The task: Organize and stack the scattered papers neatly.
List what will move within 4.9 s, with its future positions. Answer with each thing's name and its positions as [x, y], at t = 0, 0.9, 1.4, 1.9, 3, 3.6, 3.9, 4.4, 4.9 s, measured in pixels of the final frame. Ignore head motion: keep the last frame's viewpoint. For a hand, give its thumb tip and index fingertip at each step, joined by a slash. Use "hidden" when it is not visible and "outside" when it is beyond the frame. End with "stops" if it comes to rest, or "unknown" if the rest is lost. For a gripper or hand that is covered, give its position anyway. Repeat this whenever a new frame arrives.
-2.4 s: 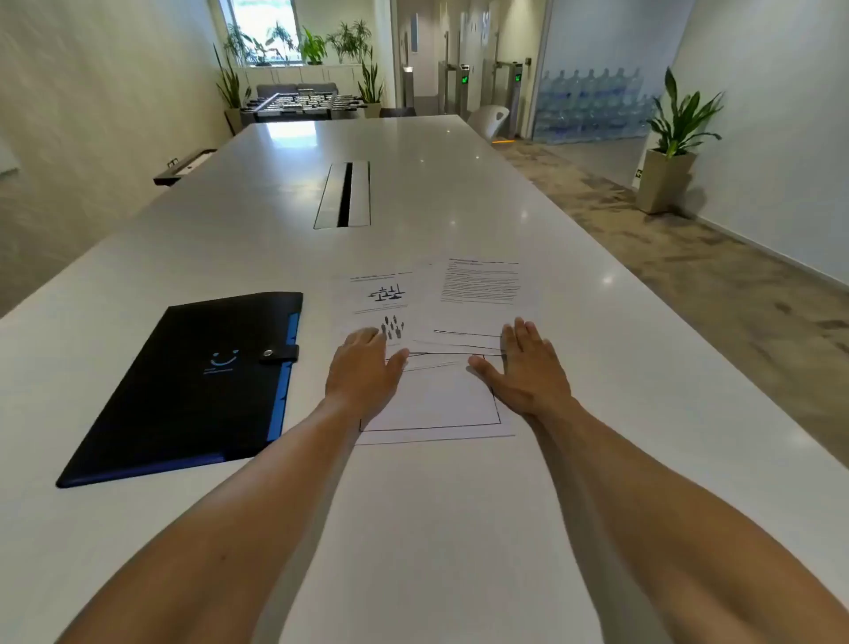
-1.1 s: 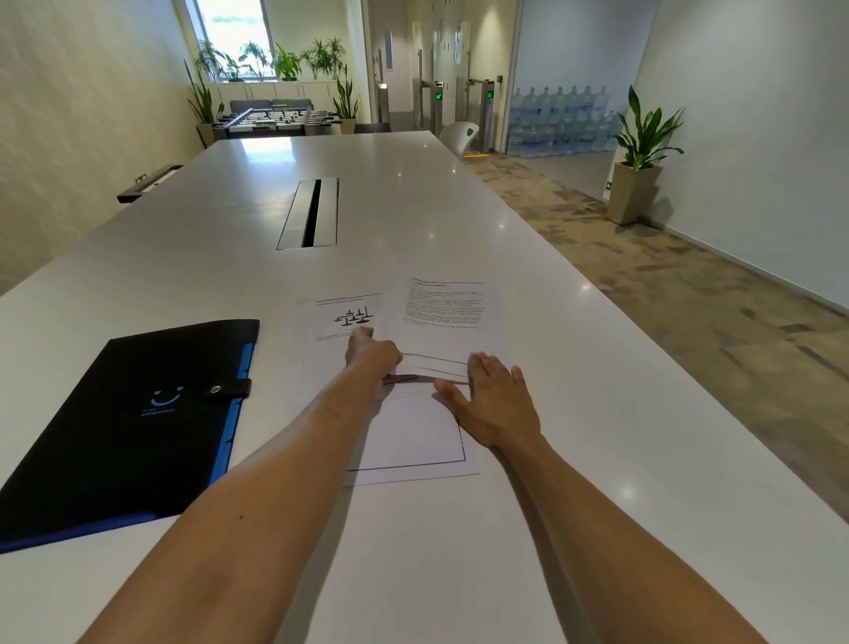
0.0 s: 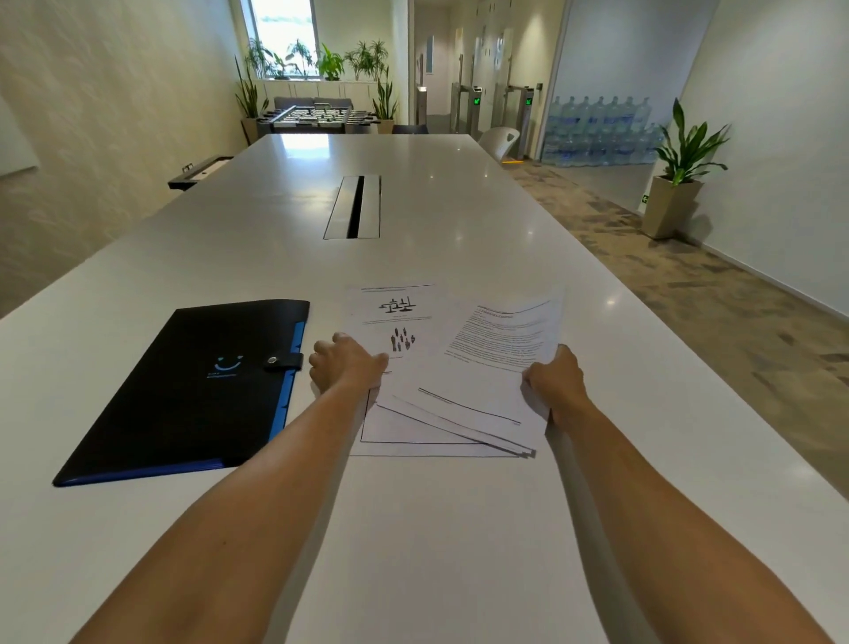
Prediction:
paper stack with bibliography title page: [391, 432] [391, 432] [391, 432] [391, 432] [375, 330] [458, 371] [455, 389] [425, 319] [343, 271]
printed sheet with illustrations: [395, 325] [387, 302] [428, 265] [480, 376] [484, 369] hidden hidden hidden hidden
left hand: [383, 357]/[340, 347] [351, 322]/[340, 301] [387, 308]/[364, 274] [437, 375]/[415, 376] [366, 318]/[350, 298] [428, 364]/[387, 339] [421, 378]/[390, 346] [411, 317]/[369, 300] [370, 262]/[330, 226]
right hand: [530, 367]/[534, 358] [536, 371]/[543, 349] [535, 377]/[534, 356] [519, 382]/[524, 366] [524, 385]/[528, 359] [526, 388]/[521, 369] [508, 377]/[525, 363] [498, 333]/[518, 295] [467, 297]/[506, 240]

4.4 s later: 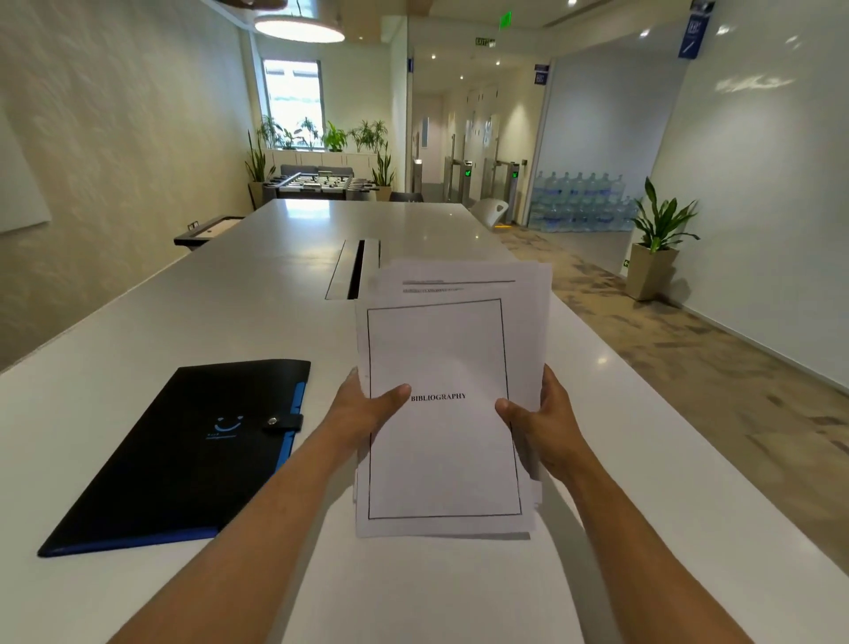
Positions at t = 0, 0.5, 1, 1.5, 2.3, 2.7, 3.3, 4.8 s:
paper stack with bibliography title page: [444, 405] [410, 374] [417, 386] [412, 383] [410, 331] [413, 354] [405, 342] [405, 333]
left hand: [413, 382]/[371, 363] [378, 332]/[342, 298] [360, 362]/[357, 340] [355, 355]/[336, 324] [378, 372]/[352, 359] [327, 376]/[296, 362] [317, 330]/[289, 309] [393, 361]/[354, 371]
right hand: [495, 398]/[513, 362] [467, 365]/[502, 313] [472, 385]/[476, 349] [468, 379]/[487, 337] [454, 415]/[465, 393] [494, 389]/[498, 366] [495, 349]/[498, 337] [455, 388]/[460, 371]

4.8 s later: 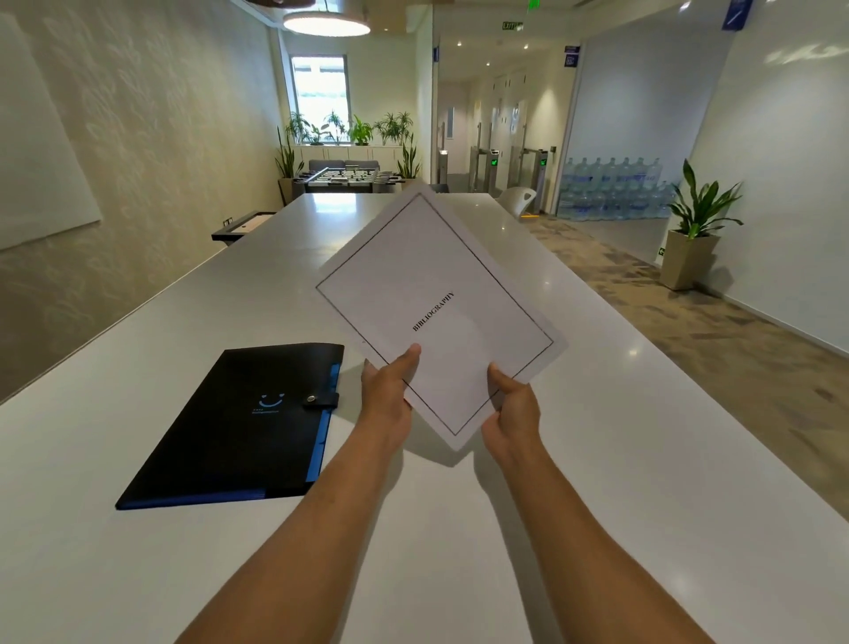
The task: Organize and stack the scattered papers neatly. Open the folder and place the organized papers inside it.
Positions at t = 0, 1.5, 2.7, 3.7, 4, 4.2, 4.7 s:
black and blue expanding folder: [244, 421] [244, 421] [244, 421] [244, 421] [244, 421] [244, 421] [290, 397]
paper stack with bibliography title page: [436, 313] [448, 350] [464, 417] stops
left hand: [425, 340]/[387, 351] [386, 348]/[377, 321] [301, 409]/[296, 394] [309, 408]/[298, 391] [326, 410]/[301, 393] [323, 411]/[310, 394] [299, 341]/[300, 343]
right hand: [484, 367]/[489, 352] [495, 343]/[498, 322] [393, 378]/[396, 367] [308, 386]/[318, 383] [346, 383]/[353, 371] [345, 392]/[348, 370] [374, 373]/[367, 361]

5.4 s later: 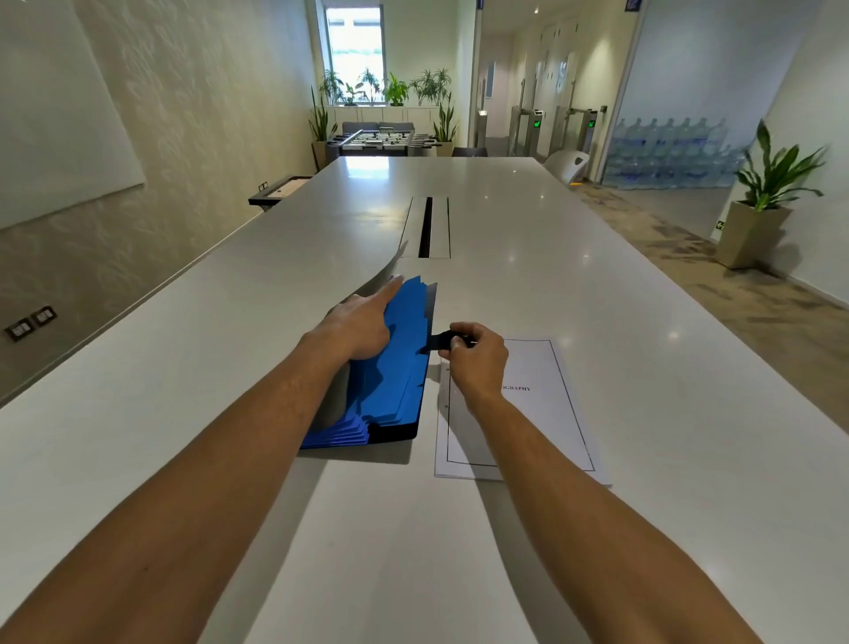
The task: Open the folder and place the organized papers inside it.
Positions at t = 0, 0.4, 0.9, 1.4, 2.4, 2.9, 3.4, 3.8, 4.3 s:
black and blue expanding folder: [378, 369] [380, 379] [384, 364] [389, 373] [358, 385] [360, 386] [352, 389] [351, 383] [367, 394]
paper stack with bibliography title page: [520, 402] [520, 402] [520, 402] [520, 402] [505, 403] [508, 401] [521, 383] [543, 296] [455, 350]
left hand: [378, 328]/[399, 279] [425, 352]/[386, 336] [377, 330]/[373, 329] [380, 332]/[405, 292] [455, 404]/[421, 401] [451, 405]/[412, 392] [420, 393]/[416, 395] [408, 373]/[411, 364] [407, 347]/[403, 353]
right hand: [457, 341]/[453, 328] [455, 329]/[450, 313] [465, 339]/[461, 323] [543, 363]/[572, 351] [539, 411]/[571, 409] [550, 380]/[563, 388] [585, 386]/[575, 368] [602, 311]/[613, 279] [506, 355]/[513, 322]

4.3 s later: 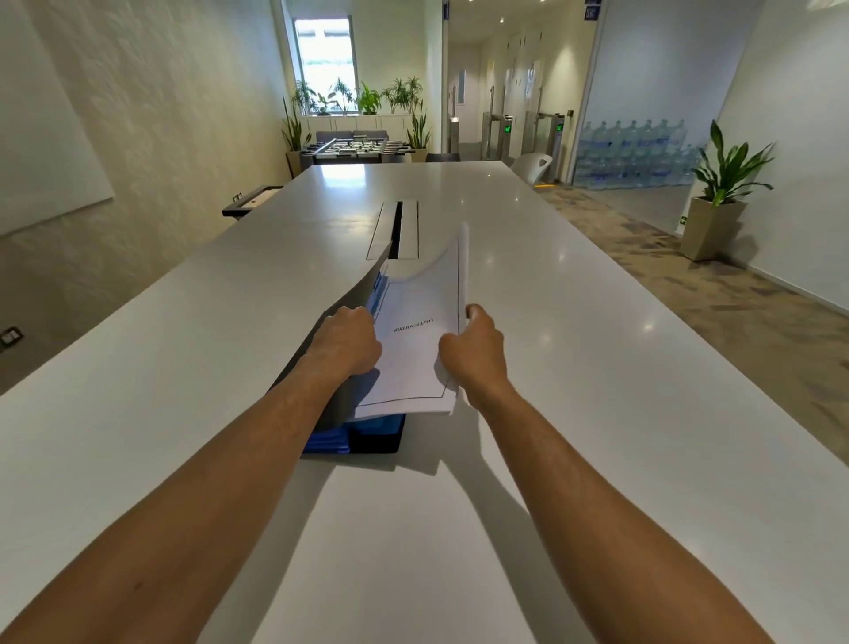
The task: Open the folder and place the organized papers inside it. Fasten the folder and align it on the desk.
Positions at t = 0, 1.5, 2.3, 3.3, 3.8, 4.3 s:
black and blue expanding folder: [332, 385] [388, 381] [401, 385] [396, 380] [408, 387] [391, 323]
paper stack with bibliography title page: [413, 339] [450, 401] hidden hidden hidden hidden
left hand: [366, 338]/[363, 344] [445, 359]/[442, 353] [462, 396]/[455, 372] [455, 389]/[443, 363] [357, 368]/[337, 366] [343, 310]/[342, 304]
right hand: [453, 338]/[461, 309] [461, 356]/[479, 334] [476, 367]/[473, 359] [466, 383]/[465, 365] [463, 367]/[480, 369] [438, 314]/[448, 309]

